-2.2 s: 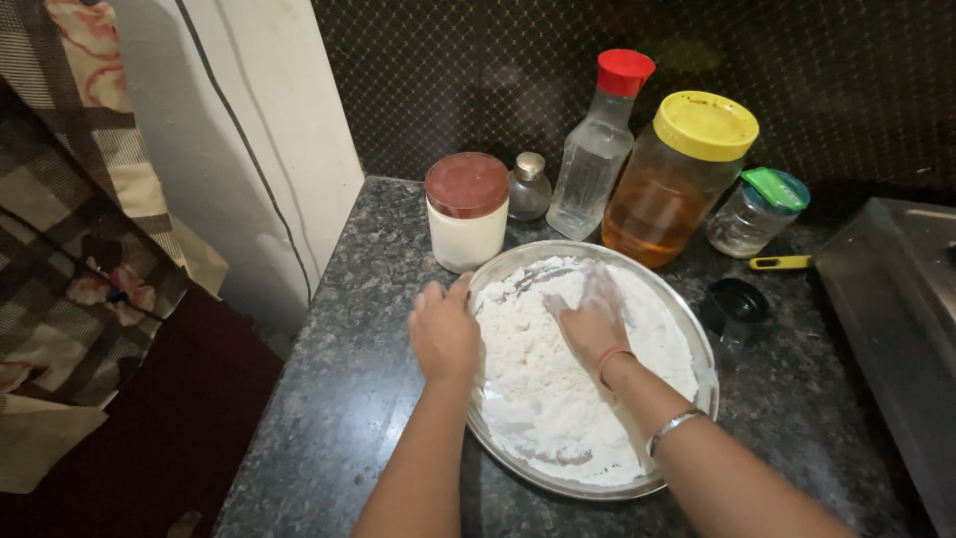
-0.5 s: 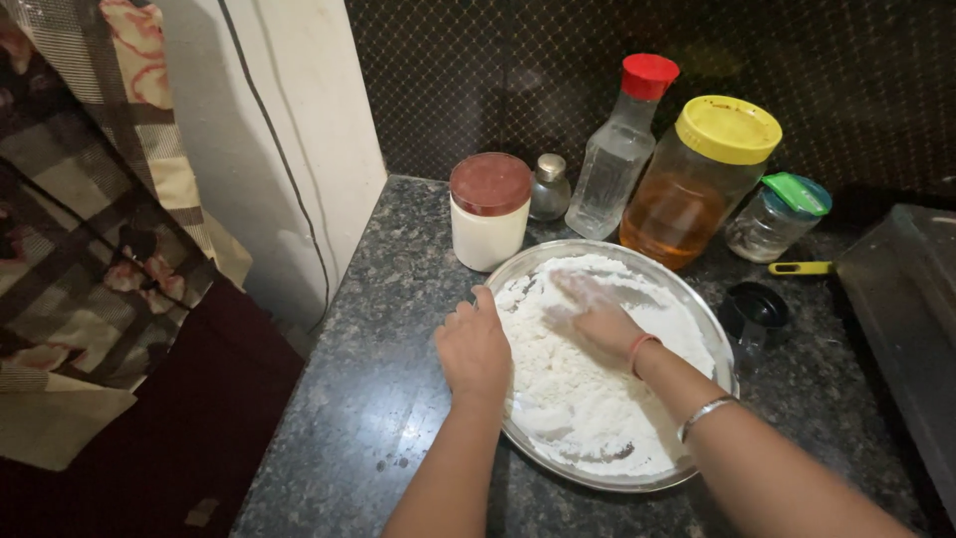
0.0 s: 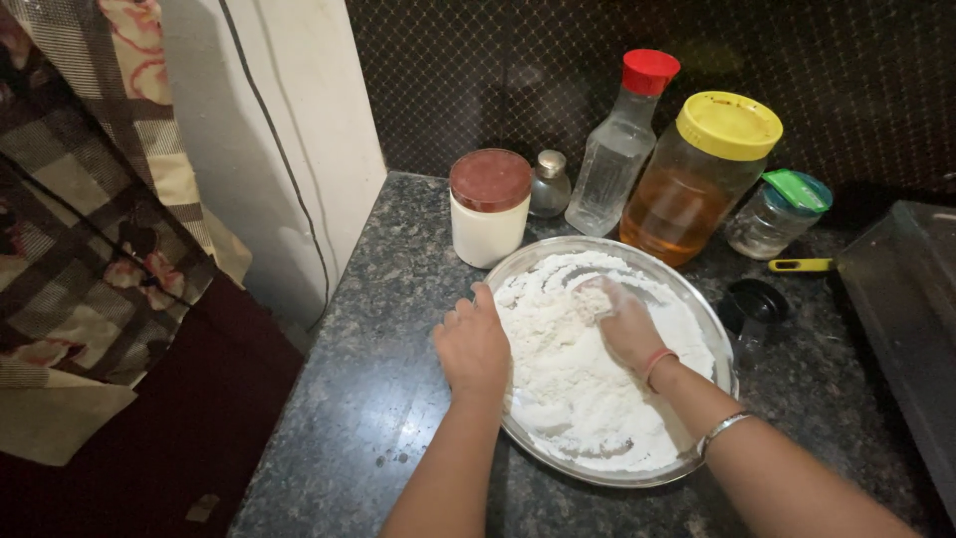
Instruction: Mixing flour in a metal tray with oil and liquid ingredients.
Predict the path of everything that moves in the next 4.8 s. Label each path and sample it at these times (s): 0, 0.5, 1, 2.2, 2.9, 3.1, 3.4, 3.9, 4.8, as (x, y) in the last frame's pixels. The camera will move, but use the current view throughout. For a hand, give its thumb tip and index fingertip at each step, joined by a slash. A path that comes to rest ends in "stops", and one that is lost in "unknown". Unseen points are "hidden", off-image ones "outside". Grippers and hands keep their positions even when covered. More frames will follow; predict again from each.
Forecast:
right hand: (607, 321)/(584, 287) (622, 306)/(618, 283) (590, 381)/(587, 313) (616, 345)/(648, 306) (628, 366)/(582, 323) (629, 331)/(620, 295) (619, 309)/(639, 336) (615, 359)/(618, 326) (616, 386)/(620, 310)

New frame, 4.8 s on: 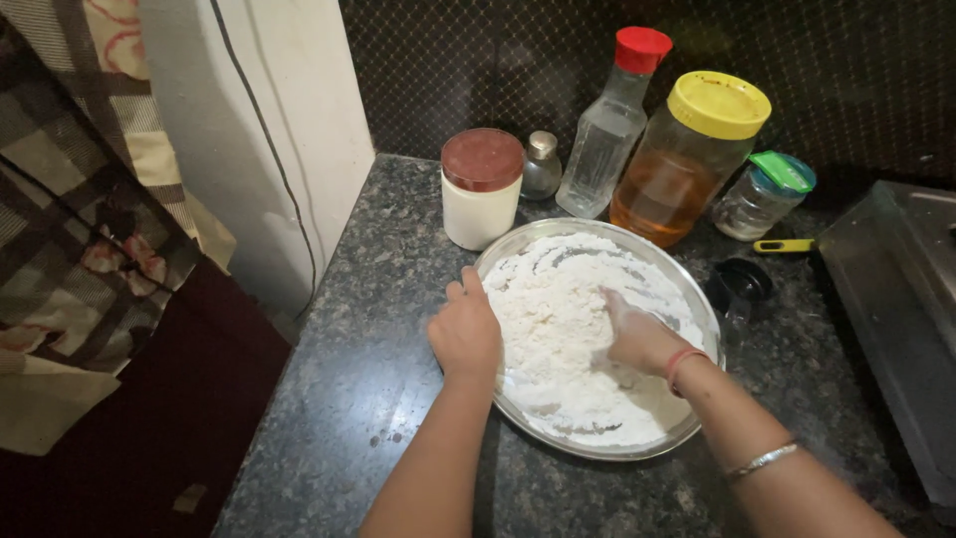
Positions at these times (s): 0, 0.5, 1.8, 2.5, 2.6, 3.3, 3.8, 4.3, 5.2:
right hand: (605, 362)/(609, 289) (653, 313)/(656, 290) (628, 421)/(620, 349) (535, 302)/(555, 265) (532, 315)/(542, 270) (615, 298)/(603, 271) (606, 275)/(593, 292) (578, 298)/(564, 280) (599, 335)/(598, 319)

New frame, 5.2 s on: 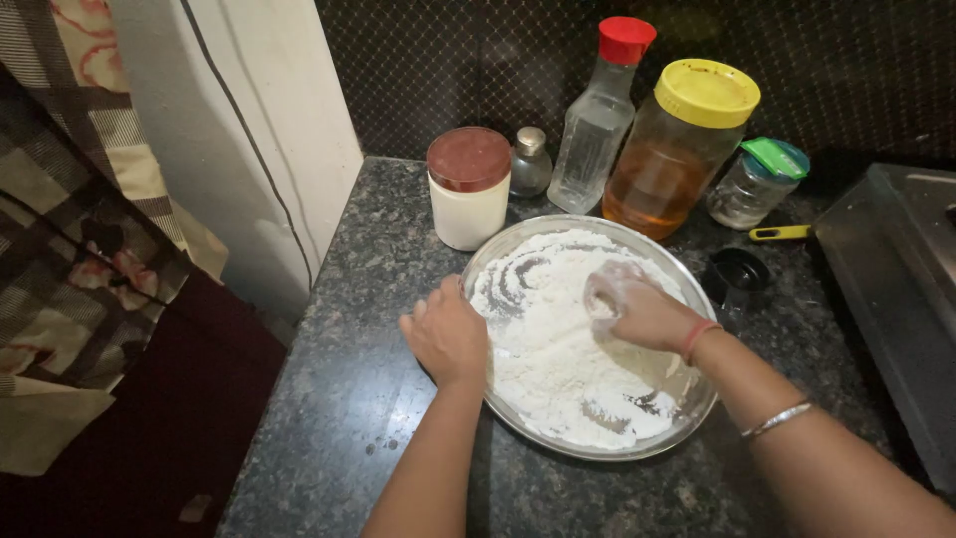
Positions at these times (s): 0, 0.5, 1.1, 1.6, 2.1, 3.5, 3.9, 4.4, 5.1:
right hand: (594, 334)/(593, 317) (587, 346)/(551, 307) (597, 291)/(588, 269) (614, 297)/(601, 273) (561, 345)/(554, 317) (615, 417)/(620, 424) (659, 369)/(644, 301) (601, 346)/(589, 285) (594, 326)/(557, 295)

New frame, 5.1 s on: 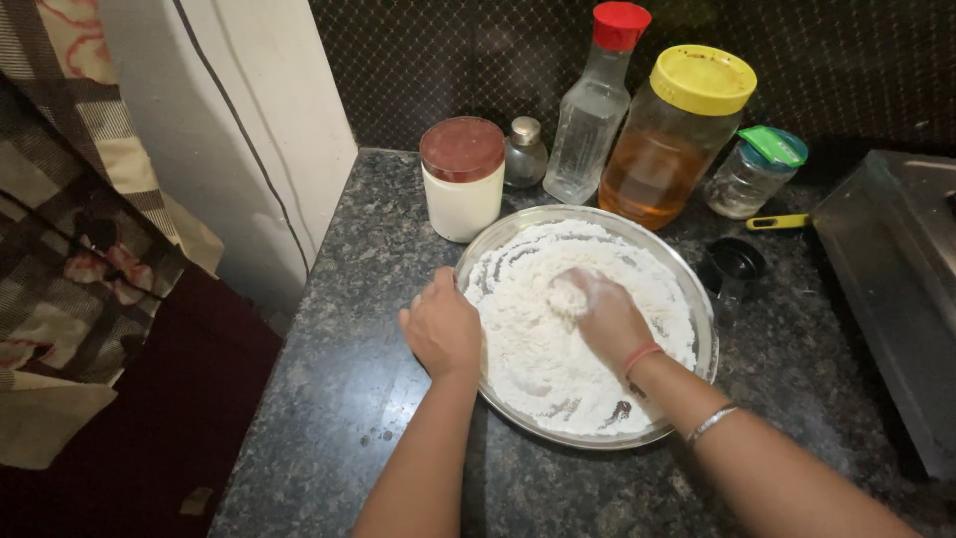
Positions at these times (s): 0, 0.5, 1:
right hand: (590, 316)/(553, 286) (586, 254)/(577, 279) (596, 264)/(601, 268)

